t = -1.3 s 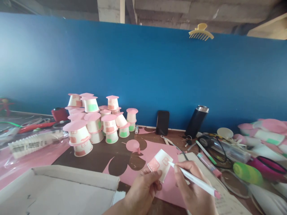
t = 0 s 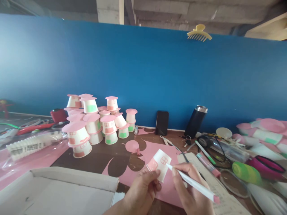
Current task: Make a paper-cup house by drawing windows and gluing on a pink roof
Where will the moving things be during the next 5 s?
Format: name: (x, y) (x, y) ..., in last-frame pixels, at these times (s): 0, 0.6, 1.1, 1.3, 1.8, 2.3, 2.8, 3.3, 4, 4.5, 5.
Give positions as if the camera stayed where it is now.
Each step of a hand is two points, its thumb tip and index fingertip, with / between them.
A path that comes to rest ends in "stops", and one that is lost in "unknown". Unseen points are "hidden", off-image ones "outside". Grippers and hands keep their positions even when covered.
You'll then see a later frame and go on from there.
white paper cup with pink drawings: (159, 165) (162, 165) (170, 167) (165, 167) (170, 170) (155, 168) (154, 167) (158, 167) stops
white marker with pink end: (194, 183) (187, 167) (194, 168) (192, 166) (195, 168) (192, 167) (191, 174) (191, 183) (190, 183) stops
left hand: (161, 172)/(157, 172) (161, 170)/(158, 172) (156, 165)/(167, 176) (156, 165)/(159, 179) (160, 166)/(168, 181) (153, 162)/(158, 166) (152, 162)/(157, 169) (158, 166)/(162, 174) (159, 166)/(163, 175) (158, 166)/(161, 177) (160, 166)/(164, 173)
right hand: (175, 172)/(174, 172) (177, 157)/(171, 150) (177, 153)/(165, 154) (179, 153)/(167, 150) (179, 155)/(170, 148) (186, 159)/(180, 153) unknown

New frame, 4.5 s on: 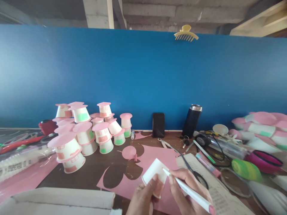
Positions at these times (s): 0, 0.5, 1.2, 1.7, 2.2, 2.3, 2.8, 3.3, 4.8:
white marker with pink end: (189, 191) (188, 191) (186, 192) (185, 194) (195, 192) (196, 190) (192, 191) (190, 190) (190, 190)
left hand: (156, 174)/(160, 186) (157, 174)/(163, 182) (156, 174)/(163, 182) (155, 174)/(155, 192) (152, 172)/(160, 181) (153, 173)/(159, 180) (155, 174)/(162, 180) (155, 173)/(162, 180) (153, 172)/(157, 174)
right hand: (172, 181)/(171, 179) (171, 181)/(170, 181) (169, 183)/(168, 183) (168, 184)/(166, 185) (176, 180)/(175, 177) (177, 178)/(175, 176) (173, 180)/(172, 179) stops

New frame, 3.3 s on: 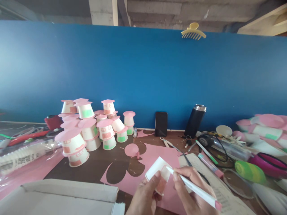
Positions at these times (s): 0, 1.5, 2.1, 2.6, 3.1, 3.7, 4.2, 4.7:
left hand: (158, 170)/(165, 177) (156, 169)/(160, 171) (156, 169)/(161, 171) (156, 169)/(160, 171) (156, 169)/(160, 171) (156, 168)/(159, 171) (155, 169)/(159, 172) (158, 170)/(163, 176)
right hand: (176, 176)/(175, 175) (176, 176)/(175, 176) (176, 177)/(175, 177) (176, 177)/(174, 177) (175, 179)/(174, 180) (174, 180)/(172, 182) (177, 180)/(175, 180) (173, 181)/(171, 181)

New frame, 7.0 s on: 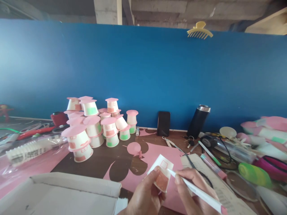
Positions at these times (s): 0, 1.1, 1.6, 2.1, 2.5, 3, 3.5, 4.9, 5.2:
white marker with pink end: (197, 191) (198, 191) (202, 189) (199, 188) (198, 188) (196, 188) (195, 188) (199, 190) (198, 190)
left hand: (157, 166)/(161, 169) (156, 167)/(161, 169) (160, 167)/(163, 171) (160, 167)/(165, 171) (161, 168)/(166, 170) (161, 168)/(165, 171) (161, 169)/(164, 172) (161, 169)/(168, 175) (162, 169)/(168, 177)
right hand: (178, 178)/(177, 180) (180, 179)/(177, 178) (183, 175)/(181, 174) (181, 176)/(179, 174) (180, 175)/(178, 174) (179, 177)/(177, 177) stops

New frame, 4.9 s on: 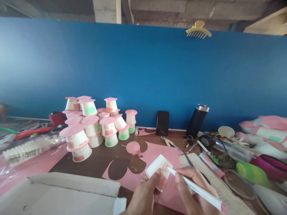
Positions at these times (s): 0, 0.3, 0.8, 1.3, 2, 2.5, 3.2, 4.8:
white paper cup with pink drawings: (159, 171) (160, 172) (160, 172) (160, 172) (159, 172) (158, 172) (159, 171) (166, 163)
white marker with pink end: (197, 189) (196, 188) (195, 188) (194, 187) (194, 188) (194, 187) (198, 189) (188, 170)
left hand: (160, 168)/(166, 174) (161, 168)/(167, 176) (161, 169)/(167, 179) (160, 168)/(165, 174) (159, 167)/(162, 170) (157, 166)/(160, 169) (156, 165)/(158, 168) (161, 174)/(167, 175)
right hand: (178, 176)/(177, 176) (177, 177)/(176, 177) (177, 177)/(175, 177) (177, 177)/(175, 176) (176, 177)/(175, 176) (177, 176)/(175, 177) (179, 177)/(177, 176) (176, 166)/(168, 159)

